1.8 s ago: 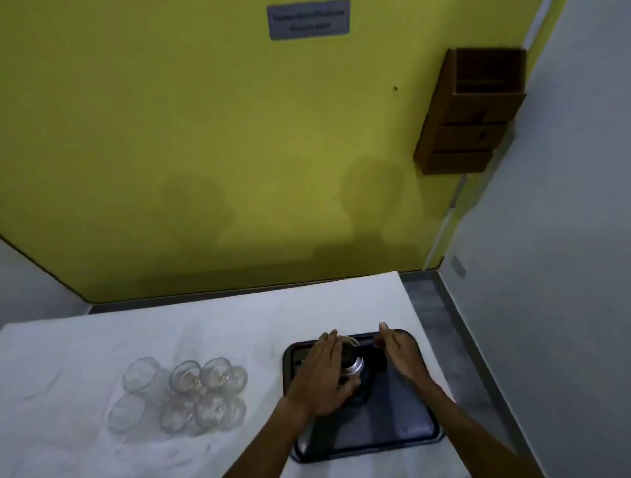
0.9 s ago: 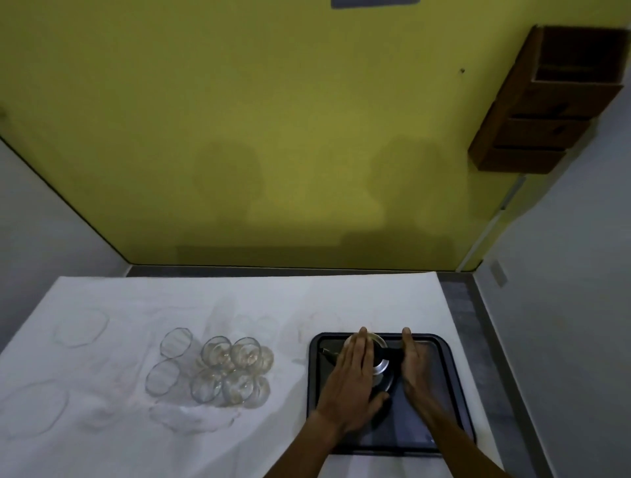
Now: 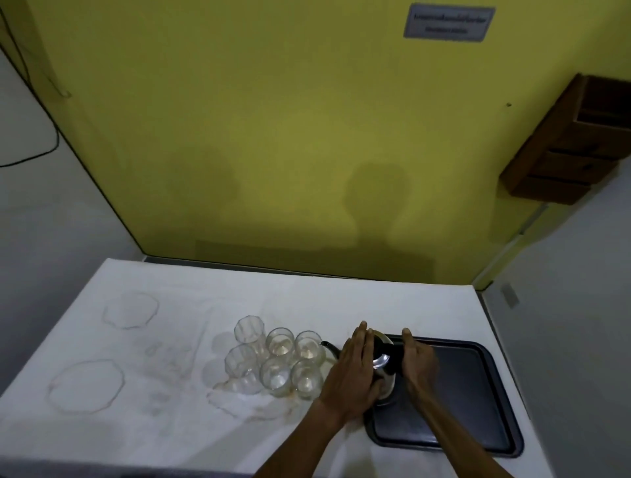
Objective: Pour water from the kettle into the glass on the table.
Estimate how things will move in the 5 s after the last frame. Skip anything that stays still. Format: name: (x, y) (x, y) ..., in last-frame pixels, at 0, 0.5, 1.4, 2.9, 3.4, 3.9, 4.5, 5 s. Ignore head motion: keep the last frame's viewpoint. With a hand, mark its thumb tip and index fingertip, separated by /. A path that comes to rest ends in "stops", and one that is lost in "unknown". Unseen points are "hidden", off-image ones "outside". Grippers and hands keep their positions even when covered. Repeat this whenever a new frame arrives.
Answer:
left hand: (379, 376)/(369, 330) (372, 372)/(362, 324) (379, 365)/(367, 318) (382, 368)/(369, 321) (381, 370)/(368, 323) (382, 373)/(368, 324) (380, 370)/(367, 322) (386, 378)/(383, 330)
right hand: (409, 331)/(398, 358) (402, 325)/(392, 347) (402, 321)/(395, 343) (404, 324)/(398, 346) (402, 326)/(395, 348) (402, 327)/(395, 348) (400, 325)/(395, 349) (406, 343)/(399, 351)

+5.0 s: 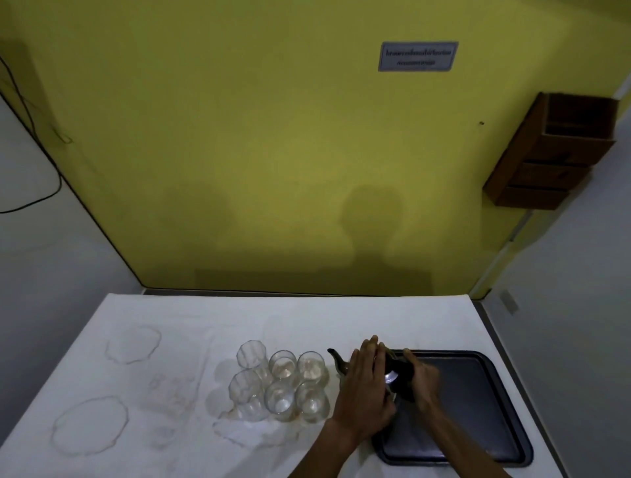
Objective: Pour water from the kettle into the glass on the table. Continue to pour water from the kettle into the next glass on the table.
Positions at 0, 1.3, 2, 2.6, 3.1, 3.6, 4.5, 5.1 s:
steel kettle with black handle: (383, 376) (382, 402) (382, 401) (383, 401) (385, 404) (387, 404) (385, 400) (378, 395)
left hand: (388, 393)/(381, 345) (388, 414)/(366, 366) (389, 412)/(363, 365) (392, 410)/(366, 361) (388, 412)/(366, 365) (390, 412)/(368, 364) (387, 411)/(366, 363) (386, 411)/(378, 360)
right hand: (406, 356)/(398, 365) (398, 355)/(397, 378) (395, 354)/(393, 373) (395, 350)/(395, 371) (395, 352)/(395, 372) (397, 351)/(400, 376) (396, 351)/(399, 376) (395, 364)/(391, 379)

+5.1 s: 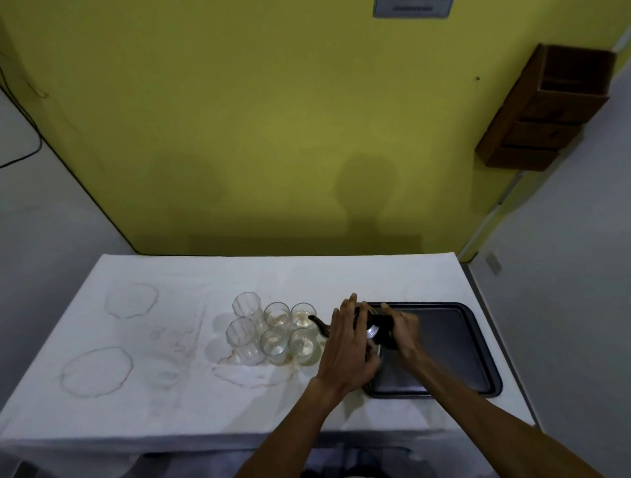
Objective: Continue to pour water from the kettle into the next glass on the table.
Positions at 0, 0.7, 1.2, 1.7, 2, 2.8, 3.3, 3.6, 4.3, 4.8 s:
steel kettle with black handle: (365, 335) (343, 328) (344, 329) (347, 331) (348, 331) (346, 326) (347, 327) (344, 330) (340, 300) (339, 303)
left hand: (371, 347)/(365, 303) (347, 337)/(326, 294) (343, 337)/(321, 297) (347, 342)/(325, 300) (348, 340)/(325, 299) (346, 334)/(324, 295) (346, 336)/(325, 295) (350, 339)/(335, 297) (345, 294)/(331, 262) (338, 298)/(319, 270)
right hand: (381, 310)/(377, 323) (354, 283)/(360, 310) (350, 285)/(358, 308) (352, 286)/(360, 311) (353, 286)/(364, 312) (351, 281)/(363, 306) (353, 284)/(364, 309) (358, 290)/(362, 315) (360, 259)/(360, 282) (347, 260)/(350, 275)

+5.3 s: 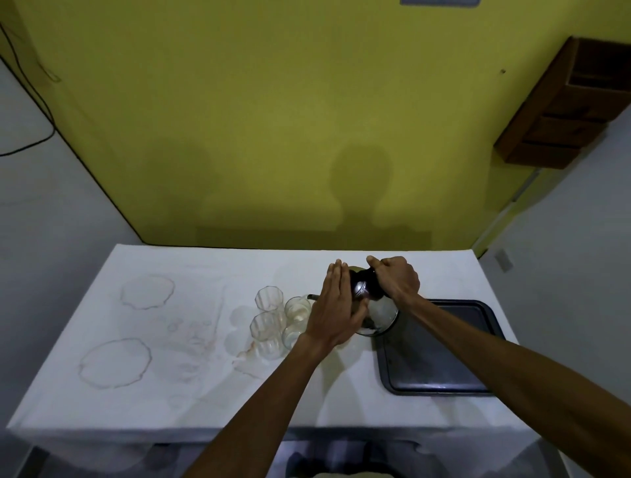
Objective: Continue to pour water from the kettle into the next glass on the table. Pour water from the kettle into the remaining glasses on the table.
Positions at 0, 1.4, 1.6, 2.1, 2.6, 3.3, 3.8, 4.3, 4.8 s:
steel kettle with black handle: (365, 300) (373, 298) (374, 297) (376, 297) (369, 304) (345, 284) stops
left hand: (365, 296)/(342, 266) (372, 298)/(350, 265) (372, 298)/(350, 264) (374, 298)/(351, 265) (373, 305)/(361, 269) (359, 277)/(335, 243) (342, 280)/(316, 252) stops
right hand: (370, 257)/(376, 278) (378, 254)/(384, 273) (378, 254)/(384, 273) (378, 253)/(386, 273) (383, 264)/(385, 285) (356, 235)/(367, 260) (342, 238)/(352, 261) stops

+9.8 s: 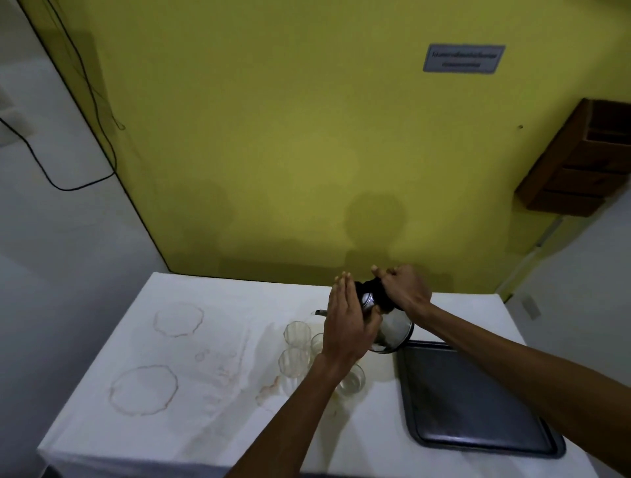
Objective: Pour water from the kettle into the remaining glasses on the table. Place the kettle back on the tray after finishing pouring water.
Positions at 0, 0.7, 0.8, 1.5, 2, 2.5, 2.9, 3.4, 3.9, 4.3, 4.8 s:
steel kettle with black handle: (377, 315) (378, 316) (378, 315) (378, 314) (376, 323) (367, 327) (368, 336) (365, 330) (371, 327) (369, 320) (367, 320)
left hand: (374, 306)/(348, 279) (376, 307)/(349, 281) (376, 307)/(349, 281) (375, 305)/(348, 280) (379, 313)/(354, 284) (384, 327)/(363, 289) (374, 331)/(345, 302) (362, 327)/(332, 304) (367, 328)/(332, 301) (366, 323)/(331, 294) (365, 325)/(330, 295)
right hand: (373, 265)/(388, 292) (373, 265)/(387, 291) (373, 265)/(387, 291) (371, 264)/(388, 289) (379, 271)/(386, 297) (379, 294)/(391, 313) (366, 290)/(384, 313) (352, 284)/(377, 303) (354, 281)/(380, 299) (350, 276)/(378, 292) (348, 274)/(375, 289)

